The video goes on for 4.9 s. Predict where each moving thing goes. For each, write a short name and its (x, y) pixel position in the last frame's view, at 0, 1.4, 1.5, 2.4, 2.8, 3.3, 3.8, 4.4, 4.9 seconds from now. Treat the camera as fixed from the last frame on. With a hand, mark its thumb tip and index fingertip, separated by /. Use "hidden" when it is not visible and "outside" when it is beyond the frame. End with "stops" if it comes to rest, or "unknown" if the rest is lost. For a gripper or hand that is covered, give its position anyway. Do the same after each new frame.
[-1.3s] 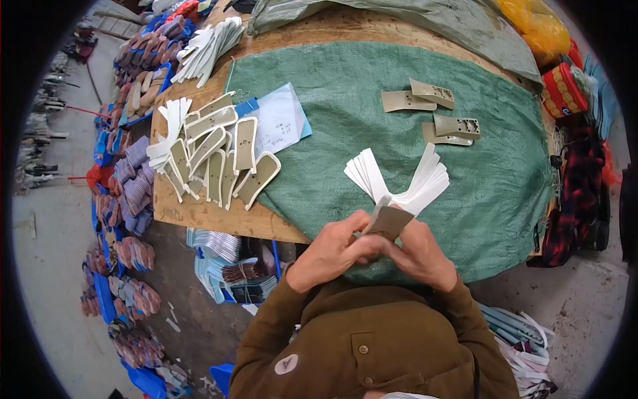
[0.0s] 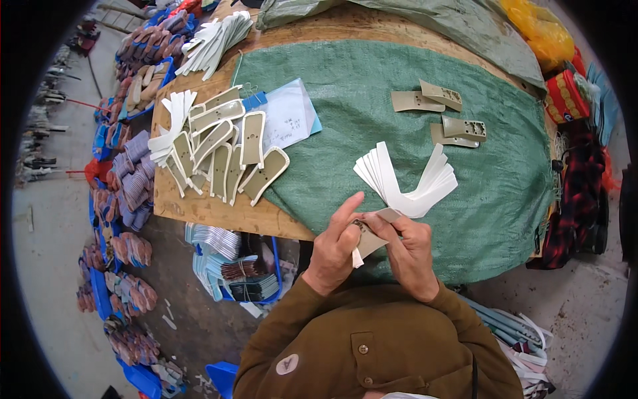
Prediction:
olive plate with white trim: (373, 233) (372, 240) (370, 233) (382, 262) (382, 271) (387, 255) (388, 229) (383, 229) (373, 230)
left hand: (363, 233)/(357, 230) (379, 217)/(378, 215) (365, 200)/(375, 208) (382, 272)/(363, 268) (381, 273)/(367, 267) (384, 254)/(373, 257) (393, 235)/(386, 234) (377, 226)/(395, 243) (375, 239)/(389, 243)
right hand: (374, 220)/(370, 218) (392, 199)/(393, 220) (376, 211)/(384, 221) (400, 246)/(393, 254) (386, 251)/(384, 254) (393, 224)/(389, 232) (415, 192)/(394, 197) (392, 200)/(389, 204) (389, 211)/(379, 205)

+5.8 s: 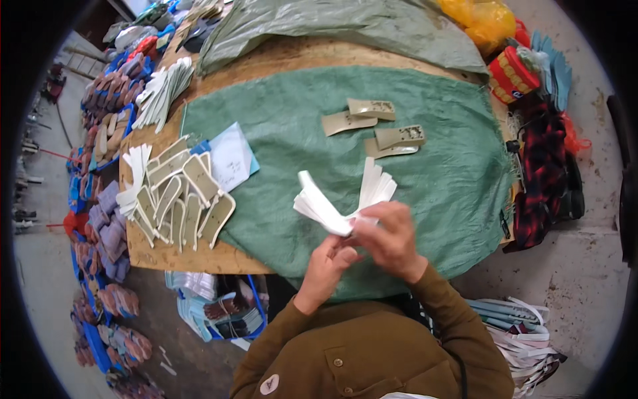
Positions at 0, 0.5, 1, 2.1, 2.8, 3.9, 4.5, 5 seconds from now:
curved olive plastic plate: (371, 109) (374, 109) (376, 173) (342, 241) (336, 257) (329, 260) (341, 245) (311, 253)
white U-shaped strip: (339, 225) (343, 219) (318, 236) (318, 244) (322, 243) (309, 283) (327, 283) (305, 257)
left hand: (352, 244)/(357, 228) (329, 208)/(345, 208) (290, 225)/(316, 213) (299, 235)/(320, 220) (311, 261)/(313, 248) (318, 235)/(322, 240) (332, 255)/(326, 258) (313, 256)/(306, 241)
right hand: (363, 233)/(360, 223) (390, 116)/(383, 99) (369, 187)/(366, 174) (342, 252)/(336, 235) (343, 260)/(337, 251) (330, 271)/(327, 254) (342, 264)/(334, 245) (345, 252)/(338, 210)

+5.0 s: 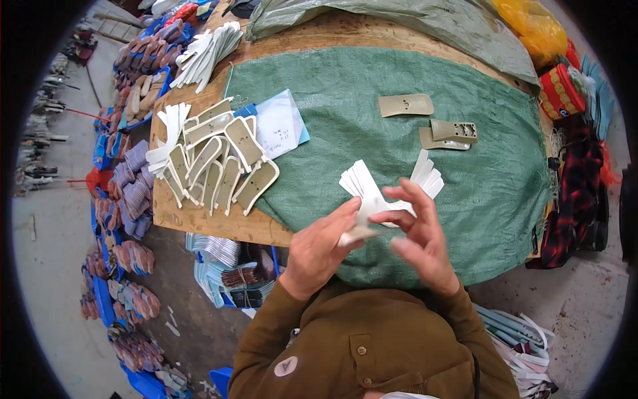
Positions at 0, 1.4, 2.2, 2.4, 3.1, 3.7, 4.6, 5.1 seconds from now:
curved olive plastic plate: (356, 234) (369, 237) (366, 255) (364, 253) (380, 220) (382, 284) (386, 247) (375, 220)
white U-shaped strip: (349, 237) (361, 253) (361, 291) (360, 289) (398, 254) (412, 294) (406, 216) (388, 187)
left hand: (357, 238)/(354, 222) (355, 232)/(354, 223) (377, 257)/(387, 250) (374, 254)/(382, 249) (347, 207)/(351, 198) (371, 273)/(365, 273) (379, 249)/(383, 256) (359, 217)/(377, 235)
right hand: (391, 239)/(390, 195) (406, 220)/(380, 219) (387, 217)/(386, 233) (377, 213)/(380, 232) (386, 222)/(388, 228) (382, 274)/(380, 259) (394, 213)/(388, 223) (365, 229)/(360, 193)

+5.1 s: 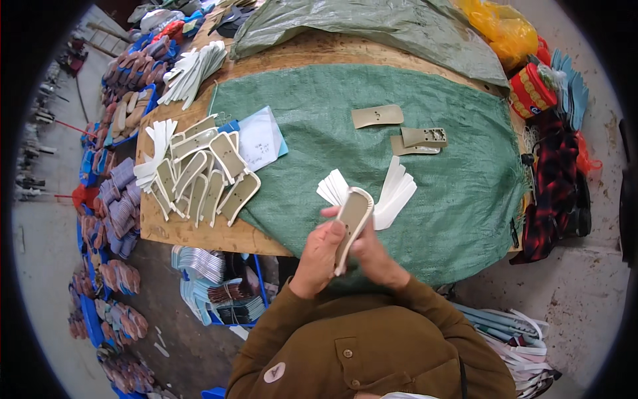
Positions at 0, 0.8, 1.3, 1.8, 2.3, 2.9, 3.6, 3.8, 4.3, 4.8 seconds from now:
curved olive plastic plate: (352, 223) (344, 239) (204, 159) (213, 150) stops
curved olive plastic plate: (424, 138) (424, 138) (424, 138) (424, 138) (424, 136) (467, 151) (378, 207) (370, 216) (371, 217) (374, 228)
white U-shaped strip: (362, 192) (343, 210) (210, 131) stops
white U-shaped strip: hidden hidden (369, 219) (369, 211) (373, 217) (348, 222) (344, 230) (341, 230) (342, 231) (343, 226)
left hand: (335, 220)/(354, 237) (349, 249)/(363, 253) (213, 176)/(193, 161) (371, 251)/(369, 234) (358, 200)/(382, 203) (322, 207)/(346, 198) (327, 215)/(349, 202) (325, 215)/(347, 202) (327, 215)/(349, 202) (320, 210)/(341, 198)
right hand: (341, 230)/(336, 199) (348, 219)/(340, 202) (386, 229)/(385, 212) (387, 217)/(388, 210) (431, 146)/(437, 120) (469, 152)/(465, 141) (366, 227)/(368, 204) (361, 230)/(361, 213) (363, 228)/(360, 212) (364, 239)/(363, 215)

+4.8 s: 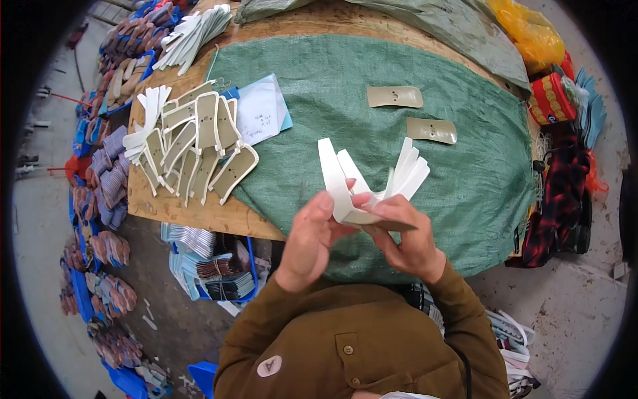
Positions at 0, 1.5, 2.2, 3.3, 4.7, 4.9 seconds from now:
curved olive plastic plate: (384, 221) (367, 241) (359, 226) (320, 242) (356, 231) (343, 212)
white U-shaped strip: (350, 215) (344, 278) (337, 262) (301, 249) (345, 246) (325, 217)
left hand: (326, 196)/(349, 183) (353, 234)/(357, 222) (326, 194)/(344, 211) (341, 245)/(331, 230) (339, 227)/(341, 220) (342, 228)/(343, 213)
right hand: (371, 232)/(374, 207) (358, 264)/(352, 242) (356, 242)/(350, 227) (376, 227)/(366, 206) (389, 219)/(368, 211) (408, 199)/(391, 187)

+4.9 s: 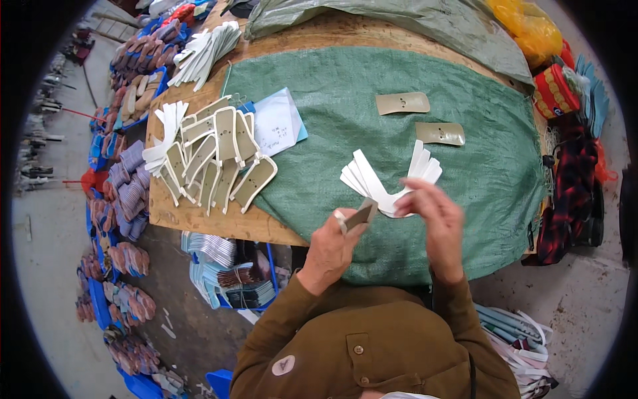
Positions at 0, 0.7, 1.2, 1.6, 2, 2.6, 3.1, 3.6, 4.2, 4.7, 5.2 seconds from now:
curved olive plastic plate: (359, 216) (364, 243) (371, 235) (381, 287) (378, 271) (381, 242) (379, 215) (373, 237) (345, 218) (240, 147) (240, 147)
white U-shaped strip: (342, 221) (361, 273) (399, 264) (411, 292) (411, 273) (408, 225) (394, 188) (378, 203) (346, 186) (241, 119) (241, 119)
white U-shaped strip: hidden hidden hidden hidden hidden hidden hidden hidden (396, 203) (388, 202) (382, 200)
left hand: (358, 231)/(359, 217) (367, 225)/(366, 225) (357, 225)/(352, 223) (374, 288)/(360, 282) (370, 270)/(359, 272) (373, 242)/(373, 248) (361, 223)/(369, 222) (373, 234)/(387, 249) (341, 223)/(361, 232) (335, 211)/(326, 183) (372, 190)/(392, 187)
right hand: (419, 200)/(403, 190) (378, 202)/(380, 223) (379, 233)/(386, 239) (376, 275)/(378, 265) (374, 256)/(385, 251) (391, 205)/(390, 215) (388, 218)/(373, 184) (374, 209)/(371, 207) (362, 235)/(345, 214) (400, 211)/(403, 203) (451, 146)/(456, 120)

